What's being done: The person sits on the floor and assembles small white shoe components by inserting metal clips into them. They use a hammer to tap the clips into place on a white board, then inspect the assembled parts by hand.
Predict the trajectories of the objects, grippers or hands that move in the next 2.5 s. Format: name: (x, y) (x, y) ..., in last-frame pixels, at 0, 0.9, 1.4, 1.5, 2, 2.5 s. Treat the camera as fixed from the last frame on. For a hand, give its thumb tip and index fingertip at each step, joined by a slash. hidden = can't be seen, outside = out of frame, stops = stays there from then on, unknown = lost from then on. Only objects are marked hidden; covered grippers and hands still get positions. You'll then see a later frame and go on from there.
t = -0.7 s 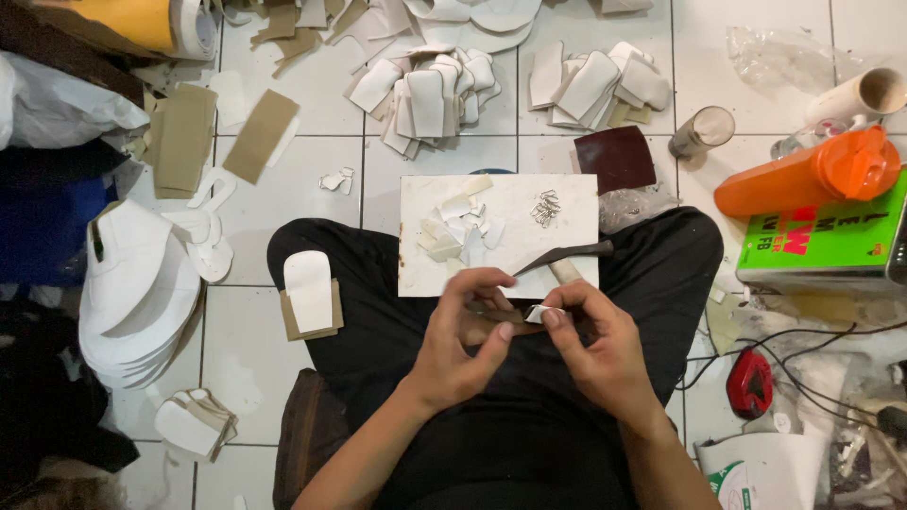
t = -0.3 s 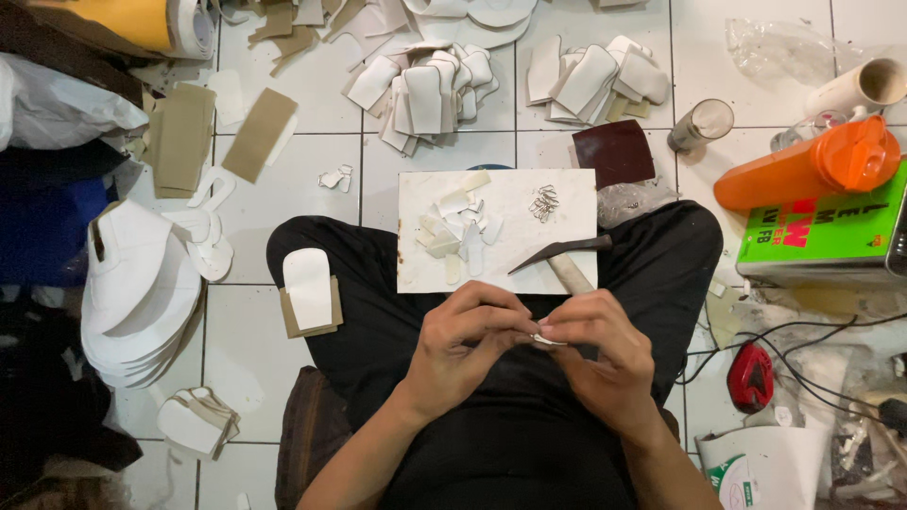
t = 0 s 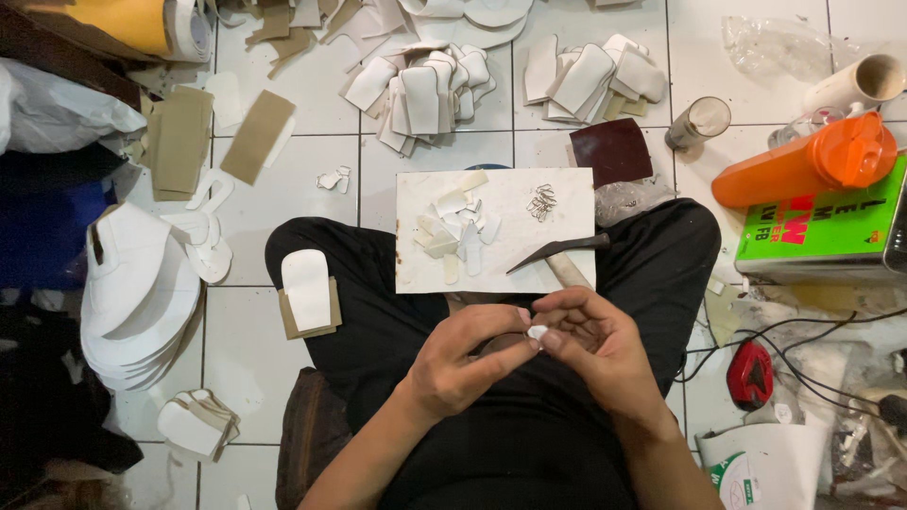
small white tab with metal clip: (537, 331) (544, 342) (549, 335) (543, 329) (534, 319) (521, 310)
left hand: (519, 348)/(535, 341) (530, 337)/(537, 339) (531, 339)/(532, 335) (524, 331)/(524, 331) (514, 322)/(513, 333) (505, 308)/(506, 303)
right hand: (542, 335)/(539, 307) (552, 335)/(550, 340) (544, 338)/(574, 318) (542, 338)/(571, 290) (541, 330)/(540, 301) (514, 315)/(520, 301)

